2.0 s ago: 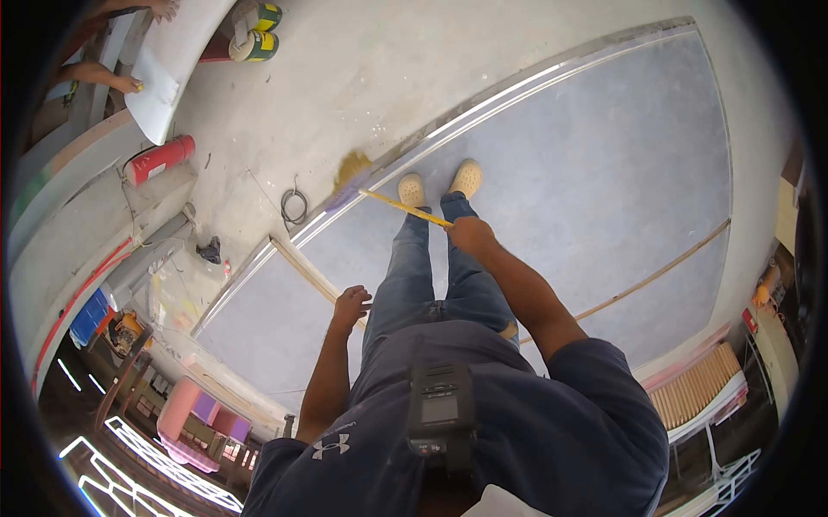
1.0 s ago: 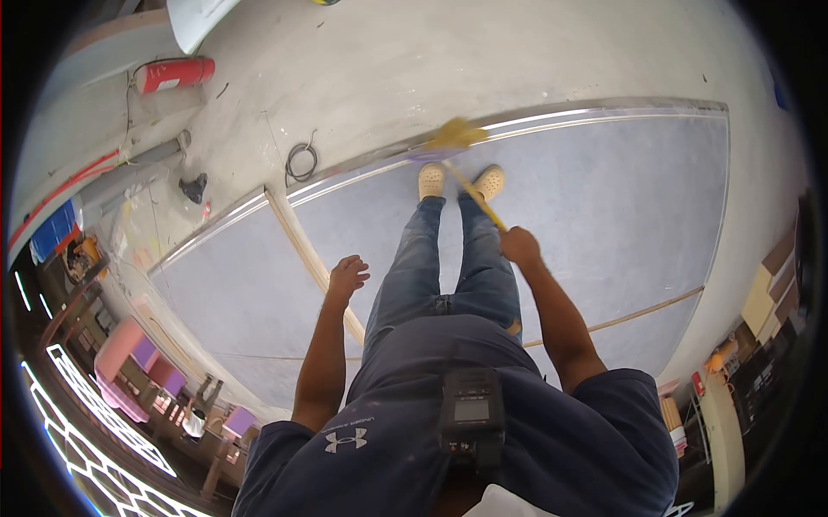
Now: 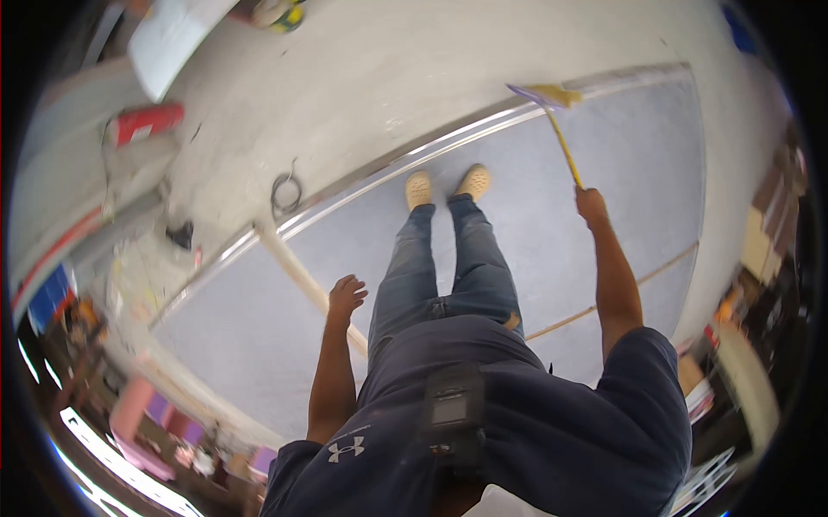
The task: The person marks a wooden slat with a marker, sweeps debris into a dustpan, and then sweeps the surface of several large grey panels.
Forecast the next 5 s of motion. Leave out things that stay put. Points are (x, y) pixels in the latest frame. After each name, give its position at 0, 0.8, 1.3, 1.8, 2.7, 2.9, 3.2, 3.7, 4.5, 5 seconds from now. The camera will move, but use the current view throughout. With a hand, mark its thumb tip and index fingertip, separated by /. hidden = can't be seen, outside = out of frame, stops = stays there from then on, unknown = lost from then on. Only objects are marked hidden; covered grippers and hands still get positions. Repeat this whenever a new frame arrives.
broom with yellow handle and purple head: (556, 129) (668, 189) (568, 345) (613, 264) (582, 344) (596, 314) (683, 243) (605, 341) (681, 300) (663, 336)
left hand: (355, 281)/(355, 277) (440, 245)/(429, 238) (609, 218)/(595, 206) (626, 182)/(612, 171) (680, 152)/(669, 144) (690, 170)/(680, 159) (677, 207)/(668, 195) (693, 255)/(686, 244) (715, 246)/(709, 236) (724, 257)/(719, 248)
right hand: (573, 190)/(578, 200) (635, 234)/(632, 238) (532, 373)/(532, 368) (598, 265)/(593, 265) (569, 340)/(566, 339) (588, 303)/(584, 305) (669, 254)/(663, 250) (586, 355)/(582, 351) (683, 293)/(680, 291) (656, 345)/(651, 342)

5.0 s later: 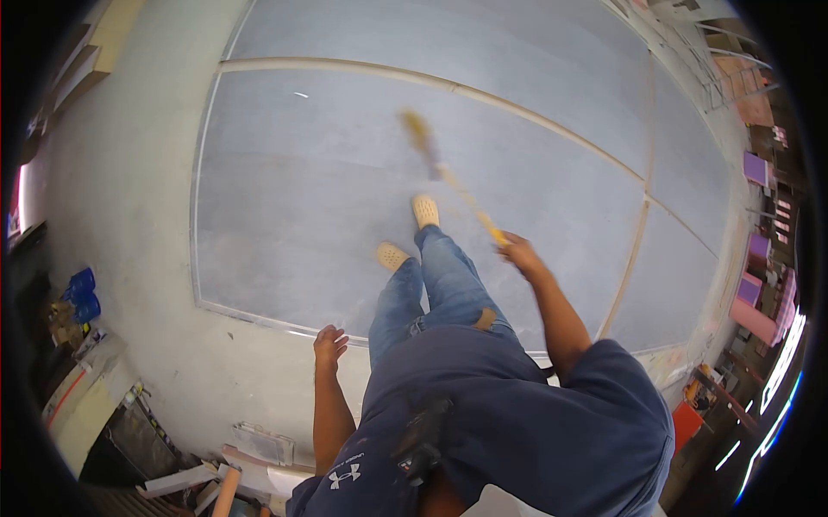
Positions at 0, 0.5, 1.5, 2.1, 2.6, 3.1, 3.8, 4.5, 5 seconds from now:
broom with yellow handle and purple head: (455, 185) (507, 152) (382, 83) (184, 218) (289, 79) (174, 102) (215, 232) (163, 227) (151, 102)
left hand: (332, 329)/(334, 326) (307, 271)/(308, 272) (364, 297)/(352, 289) (288, 332)/(294, 330) (266, 326)/(275, 324) (194, 271)/(206, 272) (218, 276)/(232, 276) stops
right hand: (500, 250)/(497, 234) (503, 166)/(505, 169) (421, 103)/(430, 105) (219, 202)/(220, 204) (304, 92)/(305, 93) (183, 111)/(187, 109) (218, 197)/(220, 197) (169, 187)/(170, 190) (164, 97)/(166, 97)

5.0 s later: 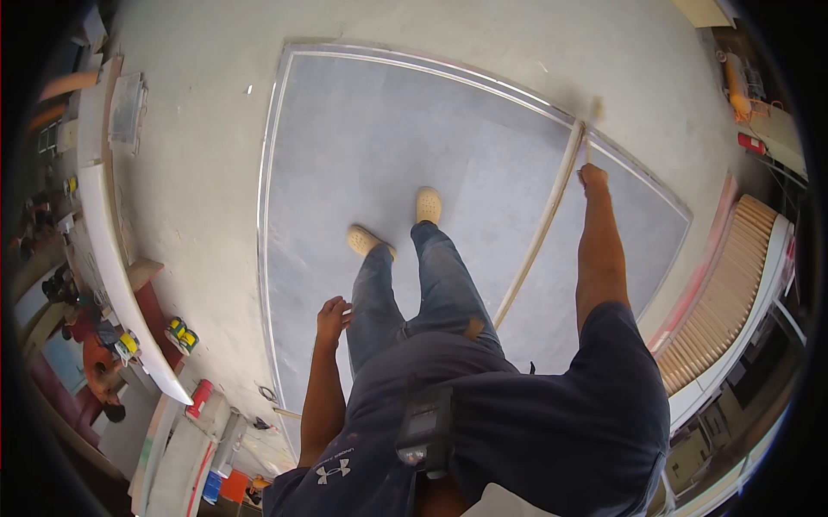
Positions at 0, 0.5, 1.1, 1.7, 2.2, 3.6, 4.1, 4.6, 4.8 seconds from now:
broom with yellow handle and purple head: (589, 145) (311, 213) (274, 212) (258, 287) (269, 223) (423, 13) (479, 99) (266, 63) (199, 86)
left hand: (342, 303)/(343, 299) (304, 304)/(309, 299) (281, 351)/(288, 348) (271, 344)/(280, 340) (287, 357)/(295, 354) (257, 275)/(265, 273) (241, 248)/(250, 249) (193, 218)/(202, 219) (189, 227)/(198, 228)
right hand: (582, 170)/(580, 177) (390, 263)/(386, 244) (316, 202)/(328, 199) (296, 275)/(304, 268) (304, 207)/(314, 203) (450, 48)/(465, 55) (501, 137)/(500, 139) (277, 75)/(287, 73) (230, 94)/(233, 93)

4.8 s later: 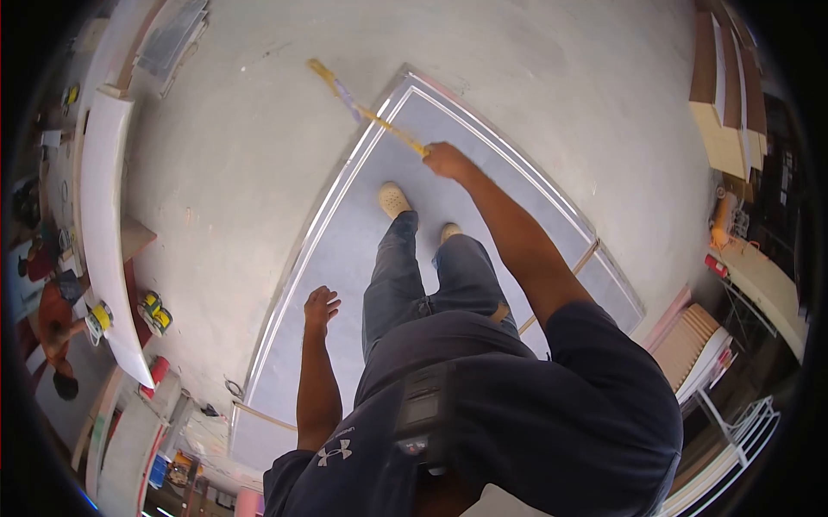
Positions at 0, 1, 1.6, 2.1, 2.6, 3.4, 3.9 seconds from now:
broom with yellow handle and purple head: (378, 120) (465, 66) (502, 53) (312, 107) (354, 104) (415, 80) (488, 89)
left hand: (327, 291)/(327, 288) (347, 260)/(349, 260) (357, 238)/(358, 242) (345, 246)/(346, 250) (360, 236)/(362, 240) (354, 235)/(356, 239) (352, 246)/(355, 245)
right hand: (428, 169)/(425, 165) (503, 123)/(502, 117) (514, 88)/(516, 102) (374, 118)/(387, 133) (388, 113)/(395, 116) (463, 94)/(464, 99) (498, 129)/(502, 133)

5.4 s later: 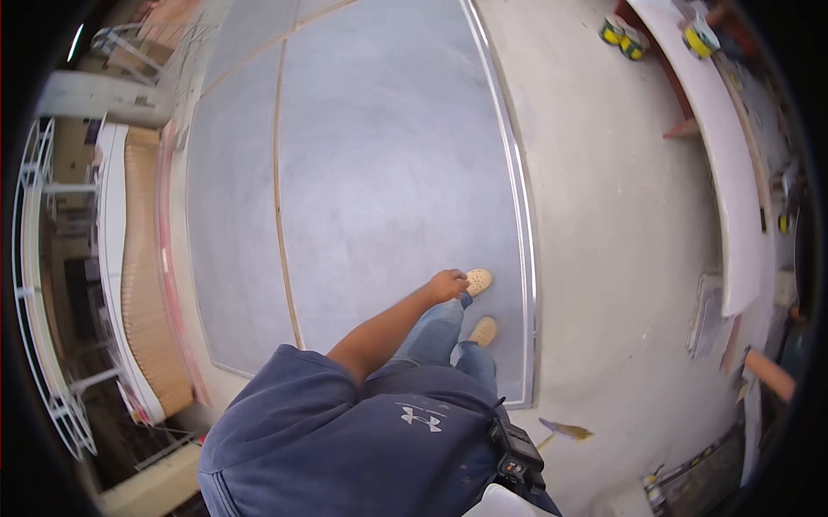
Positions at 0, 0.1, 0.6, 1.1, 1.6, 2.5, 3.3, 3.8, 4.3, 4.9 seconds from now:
broom with yellow handle and purple head: (549, 438) (554, 418) (558, 290) (325, 370) (298, 321) (301, 131) (272, 110) (488, 28) (314, 30) (384, 12)
left hand: (464, 287)/(464, 280) (437, 306)/(439, 295) (371, 410)/(373, 408) (345, 439)/(352, 437) (337, 424)/(344, 422) (275, 270)/(282, 275) (239, 195)/(246, 202) (275, 88)/(279, 96) (278, 90)/(282, 99) (258, 84)/(262, 93)
right hand: (517, 446)/(513, 448) (530, 435)/(528, 437) (560, 331)/(566, 325) (350, 380)/(353, 375) (340, 335)/(338, 323) (316, 144)/(320, 145) (295, 110)/(299, 112) (497, 30)/(503, 36) (339, 31)/(344, 34) (402, 4)/(414, 7)

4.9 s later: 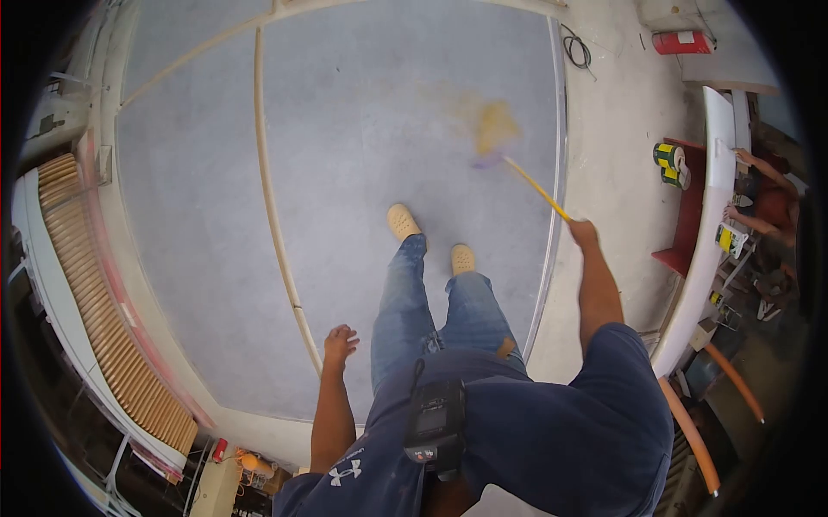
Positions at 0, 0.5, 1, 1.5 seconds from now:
broom with yellow handle and purple head: (520, 172) (444, 131) (350, 77) (622, 124)
left hand: (346, 328)/(347, 326) (324, 277)/(326, 275) (340, 277)/(342, 277) (333, 216)/(334, 217)
right hand: (567, 220)/(574, 225) (506, 199)/(518, 203) (415, 93)/(423, 97) (627, 148)/(628, 154)

